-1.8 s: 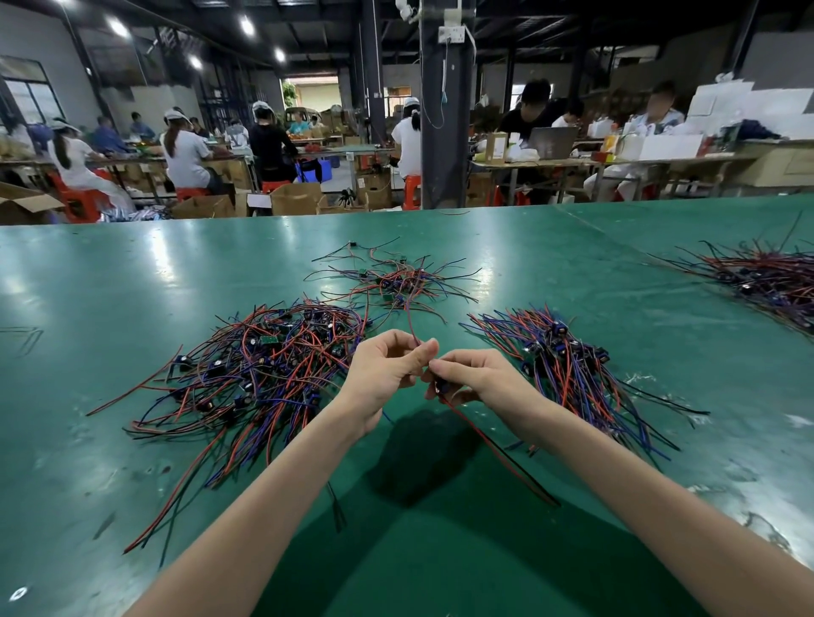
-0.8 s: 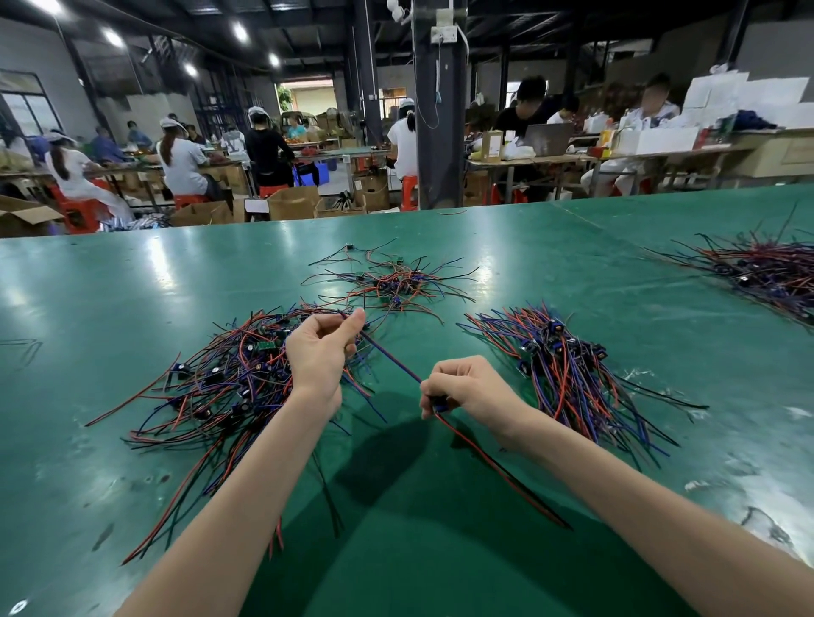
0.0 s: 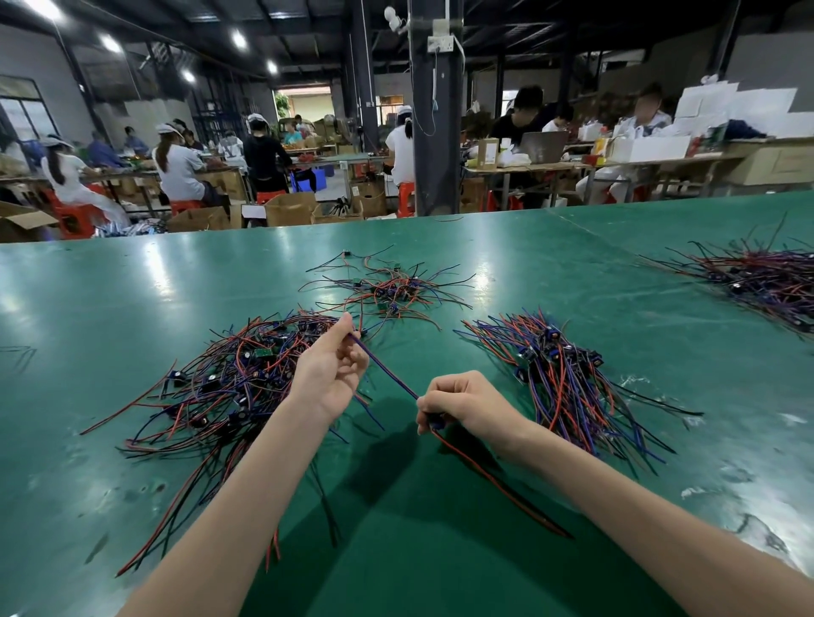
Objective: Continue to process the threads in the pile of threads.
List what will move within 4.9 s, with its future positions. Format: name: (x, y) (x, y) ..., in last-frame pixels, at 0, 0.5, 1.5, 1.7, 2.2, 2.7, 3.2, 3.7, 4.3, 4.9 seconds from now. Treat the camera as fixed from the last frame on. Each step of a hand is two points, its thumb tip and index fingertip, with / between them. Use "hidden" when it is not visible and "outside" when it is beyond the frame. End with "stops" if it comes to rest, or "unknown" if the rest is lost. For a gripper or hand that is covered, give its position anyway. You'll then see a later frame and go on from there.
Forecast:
small circuit board with red, black and blue wires: (435, 420) (435, 404) (432, 403) (432, 406) (436, 423) (437, 422) (440, 422) (441, 416) (455, 381) (450, 379)
left hand: (352, 315)/(353, 335) (428, 362)/(422, 362) (432, 370)/(432, 372) (429, 368)/(433, 372) (358, 328)/(364, 332) (363, 329)/(373, 330) (361, 332)/(371, 332) (360, 334)/(369, 338) (452, 388)/(453, 393) (463, 399)/(464, 406)
right hand: (417, 406)/(425, 421) (422, 382)/(426, 403) (422, 390)/(421, 408) (423, 391)/(424, 410) (420, 408)/(426, 426) (420, 408)/(430, 425) (422, 405)/(428, 423) (424, 398)/(427, 416) (444, 360)/(439, 375) (444, 349)/(440, 375)

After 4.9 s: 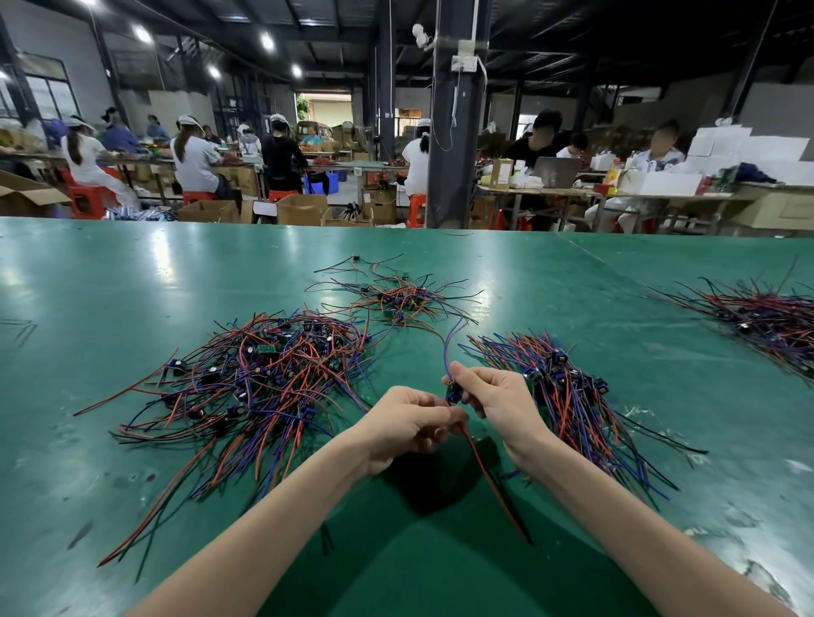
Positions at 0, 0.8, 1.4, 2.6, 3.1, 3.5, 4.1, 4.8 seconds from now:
small circuit board with red, black and blue wires: (454, 393) (425, 375) (418, 383) (374, 333) (350, 324) (357, 328) (419, 352) (375, 337)
left hand: (465, 415)/(466, 422) (433, 375)/(438, 389) (431, 384)/(426, 401) (387, 338)/(386, 342) (363, 326)/(358, 331) (370, 332)/(371, 337) (430, 361)/(429, 370) (386, 343)/(387, 350)
right hand: (450, 362)/(443, 388) (427, 398)/(430, 408) (422, 409)/(427, 418) (411, 412)/(417, 420) (404, 416)/(403, 420) (407, 412)/(403, 424) (418, 395)/(421, 404) (406, 422)/(412, 431)

